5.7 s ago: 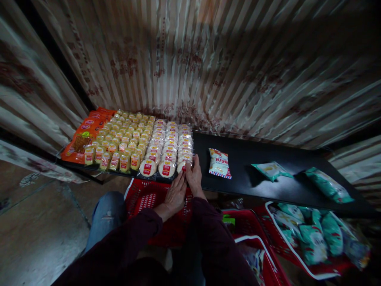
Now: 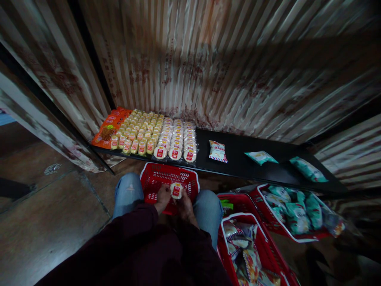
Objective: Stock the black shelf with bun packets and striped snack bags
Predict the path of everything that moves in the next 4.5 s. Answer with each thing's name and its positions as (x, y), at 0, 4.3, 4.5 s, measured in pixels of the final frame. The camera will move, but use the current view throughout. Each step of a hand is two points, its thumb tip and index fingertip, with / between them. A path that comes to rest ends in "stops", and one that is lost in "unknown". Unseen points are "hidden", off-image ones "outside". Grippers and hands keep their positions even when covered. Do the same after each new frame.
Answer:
right hand: (182, 187)/(177, 187) (178, 192)/(174, 190) (176, 193)/(176, 189)

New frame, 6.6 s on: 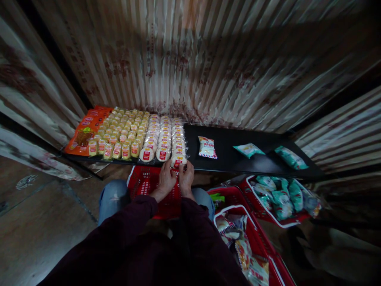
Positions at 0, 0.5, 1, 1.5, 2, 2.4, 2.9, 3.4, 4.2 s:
round white bun packet with red label: (178, 162) (180, 159) (180, 155) (179, 154) stops
left hand: (171, 172)/(173, 160) (173, 171)/(176, 158) (174, 171)/(179, 159) stops
right hand: (183, 163)/(184, 160) (184, 160)/(186, 157) (184, 157)/(186, 155) (184, 153)/(189, 149) (183, 150)/(188, 146) (182, 149)/(187, 145) (183, 148)/(188, 145) (181, 148)/(187, 144) (184, 154)/(188, 150)

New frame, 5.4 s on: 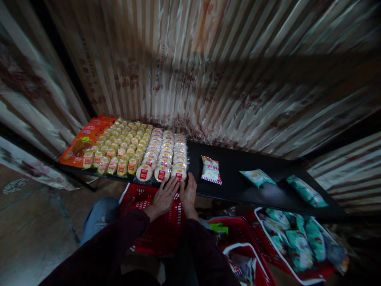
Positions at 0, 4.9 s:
left hand: (173, 195)/(180, 183) (133, 213)/(135, 214)

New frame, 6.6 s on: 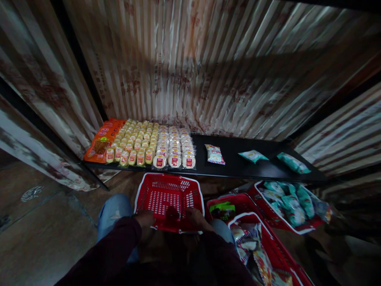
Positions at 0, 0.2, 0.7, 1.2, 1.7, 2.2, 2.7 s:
right hand: (187, 212)/(184, 213) (193, 187)/(194, 181) (187, 163)/(191, 156) (185, 161)/(189, 153) stops

